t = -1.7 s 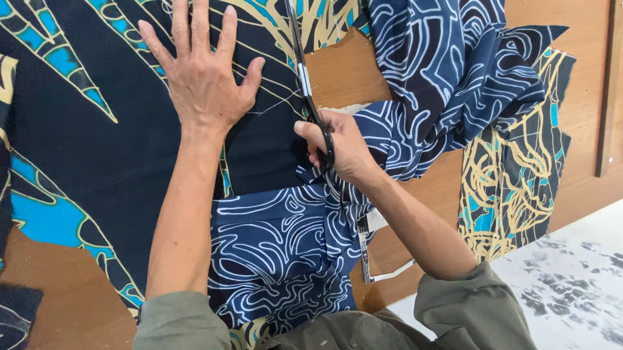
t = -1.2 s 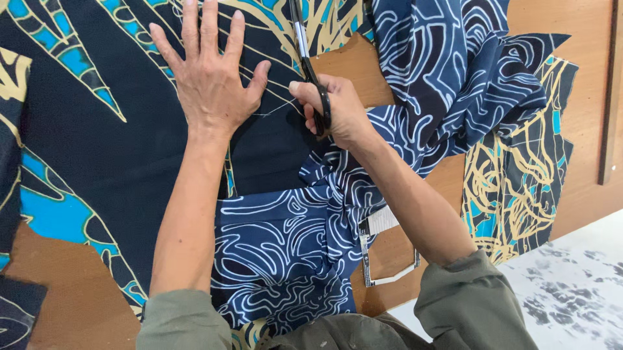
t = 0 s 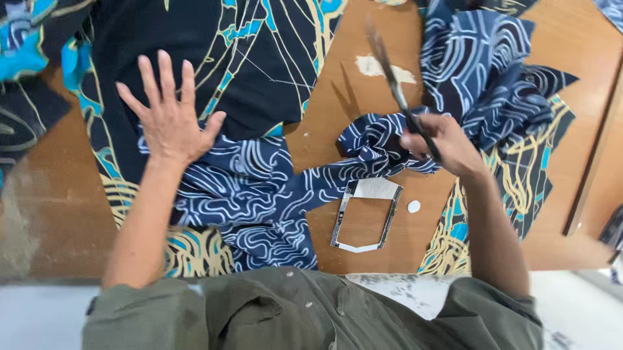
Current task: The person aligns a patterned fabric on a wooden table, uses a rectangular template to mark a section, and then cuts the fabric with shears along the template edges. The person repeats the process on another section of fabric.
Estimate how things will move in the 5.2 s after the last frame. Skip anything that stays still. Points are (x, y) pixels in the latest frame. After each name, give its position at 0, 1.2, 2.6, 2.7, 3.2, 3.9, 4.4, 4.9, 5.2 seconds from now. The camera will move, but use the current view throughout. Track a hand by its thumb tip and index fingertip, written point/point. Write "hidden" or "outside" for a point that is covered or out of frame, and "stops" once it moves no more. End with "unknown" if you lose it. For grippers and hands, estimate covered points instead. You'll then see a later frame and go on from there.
black-handled tailor's shears: (400, 97) (359, 101) (336, 125) (336, 123) (326, 119) (308, 109) (285, 121) (239, 120) (233, 128)
navy fabric with white swirls: (380, 151) (378, 168) stops
large black, gold and turquoise fabric: (195, 63) (190, 94) (190, 94) (190, 94) (190, 94) (190, 94) (183, 71) (164, 71) (140, 55)
left hand: (223, 113)/(185, 61) (277, 120)/(237, 74) (271, 119)/(233, 67) (272, 118)/(233, 67) (272, 122)/(231, 68) (271, 113)/(224, 58) (226, 80)/(215, 27) (225, 83)/(219, 29) (220, 75)/(220, 28)
right hand: (405, 141)/(408, 141) (394, 119)/(408, 108) (355, 160)/(364, 158) (354, 158)/(365, 156) (341, 150)/(355, 151) (323, 143)/(339, 143) (288, 164)/(303, 173) (213, 155)/(219, 168) (205, 162)/(213, 175)

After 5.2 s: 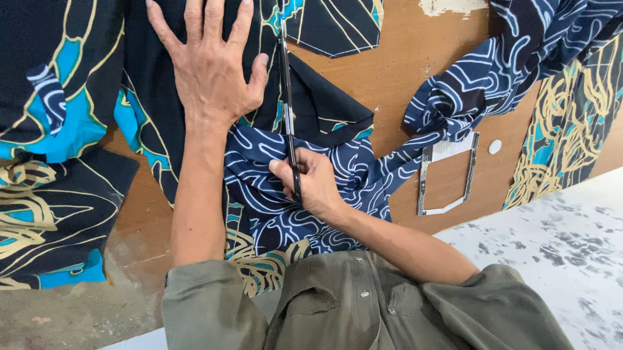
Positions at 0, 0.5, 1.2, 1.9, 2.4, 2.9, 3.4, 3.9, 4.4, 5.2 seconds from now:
black-handled tailor's shears: (288, 117) (284, 102) (280, 72) (280, 31) outside outside outside (448, 87) (431, 75) (430, 51)
large black, gold and turquoise fabric: (219, 78) (219, 78) (219, 78) (219, 78) (219, 78) (219, 78) (216, 44) (187, 69) stops
pocket-shaped black, gold and turquoise fabric piece: hidden hidden hidden hidden hidden hidden outside outside (359, 1) outside
left hand: (257, 61)/(246, 3) (254, 62)/(243, 6) (255, 61)/(242, 10) (257, 62)/(242, 11) (259, 61)/(244, 7) (256, 64)/(243, 6) (295, 19)/outside (369, 16)/outside (392, 0)/outside (389, 5)/outside
right hand: (273, 163)/(283, 174) (270, 150)/(276, 162) (264, 119)/(271, 134) (266, 77)/(271, 97) (266, 46)/(272, 69) (263, 1)/(272, 28) (356, 10)/(361, 36) (464, 130)/(468, 137) (443, 118)/(445, 122) (432, 95)/(448, 105)

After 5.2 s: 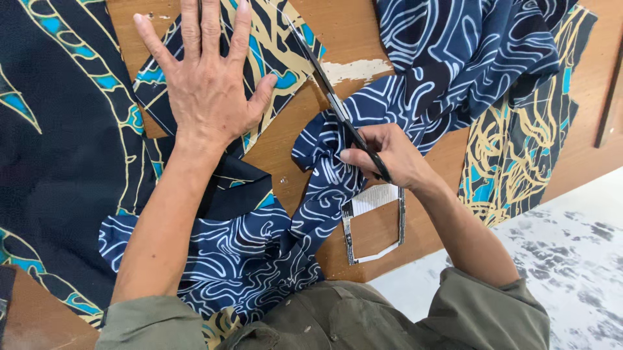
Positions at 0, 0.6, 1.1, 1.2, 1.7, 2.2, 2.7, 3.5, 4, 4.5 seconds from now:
black-handled tailor's shears: (338, 109) (339, 88) (331, 76) (328, 72) (311, 46) (354, 86) (456, 243) (426, 268) (394, 279) (389, 272)
pocket-shaped black, gold and turquoise fabric piece: (232, 68) (223, 63) (215, 57) (215, 57) (215, 57) (231, 59) (420, 259) (433, 216) (426, 232) (426, 232)
left hand: (278, 73)/(243, 2) (270, 80)/(244, 3) (266, 79)/outside (266, 78)/outside (267, 75)/outside outside (389, 214)/(410, 209) (388, 231)/(400, 211) (383, 239)/(387, 234) (387, 242)/(390, 238)
right hand: (343, 156)/(362, 163) (350, 136)/(366, 146) (348, 122)/(369, 131) (342, 119)/(364, 127) (332, 100)/(357, 106) (351, 137)/(367, 138) (408, 245)/(404, 243) (403, 290)/(402, 283) (389, 310)/(388, 305) (375, 300)/(374, 299)

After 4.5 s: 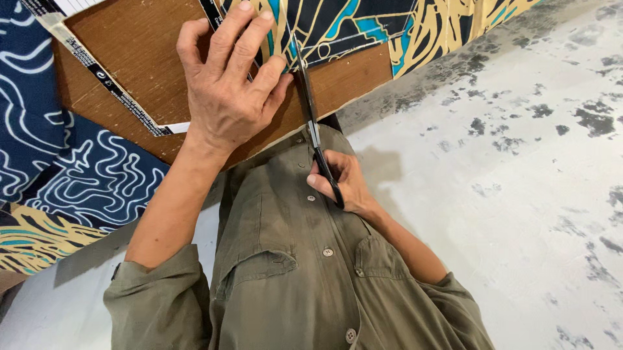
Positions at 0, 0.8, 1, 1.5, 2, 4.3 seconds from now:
black-handled tailor's shears: (313, 134) (458, 91) outside outside outside outside
pocket-shaped black, gold and turquoise fabric piece: (326, 27) (326, 27) (326, 27) outside outside hidden
left hand: (280, 76)/(275, 64) (263, 74)/(253, 63) (292, 58)/(277, 82) (258, 9)/(249, 28) outside outside
right hand: (311, 179)/(317, 178) (434, 150)/(437, 134) outside outside outside unknown

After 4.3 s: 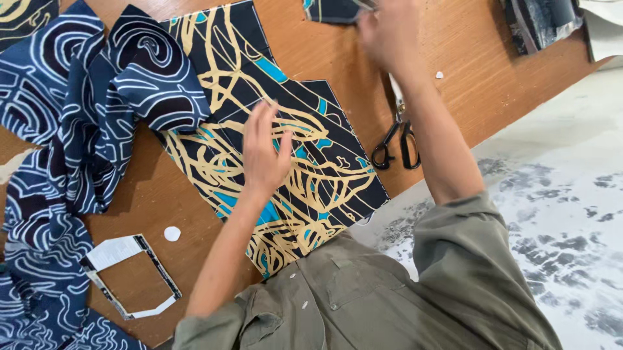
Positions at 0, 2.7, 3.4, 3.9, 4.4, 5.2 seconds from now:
black-handled tailor's shears: (400, 115) (224, 212) (227, 205) (167, 243) stops
navy fabric with white swirls: (83, 131) (83, 131) (83, 131) outside outside outside
left hand: (289, 132)/(270, 102) outside outside outside outside outside

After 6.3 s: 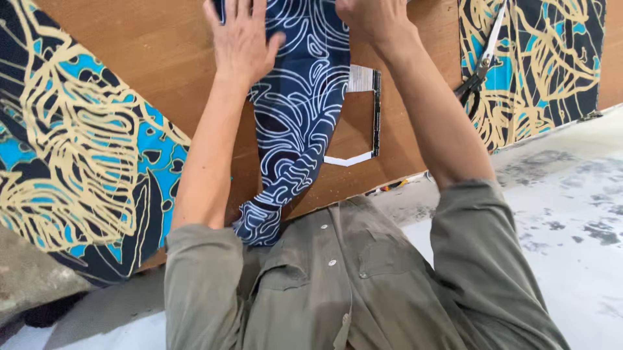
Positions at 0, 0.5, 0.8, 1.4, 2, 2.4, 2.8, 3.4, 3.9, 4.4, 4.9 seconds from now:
black-handled tailor's shears: (482, 68) (482, 68) (482, 69) (499, 64) (326, 8) (286, 33) (298, 33) (282, 45) (263, 53) (269, 74) (263, 89)
navy fabric with white swirls: (300, 83) (228, 108) (222, 103) (181, 83) stops
large black, gold and turquoise fabric: (83, 156) (83, 156) (83, 156) (93, 197) (151, 188) stops
left hand: (279, 38)/outside (217, 73)/(179, 31) (286, 126)/(251, 86) (179, 170)/(157, 159) (263, 120)/(219, 133) (270, 121)/(225, 134) (272, 123)/(227, 135) (272, 120)/(226, 137) (266, 115)/(223, 136) (270, 114)/(223, 132) (265, 109)/(221, 130)

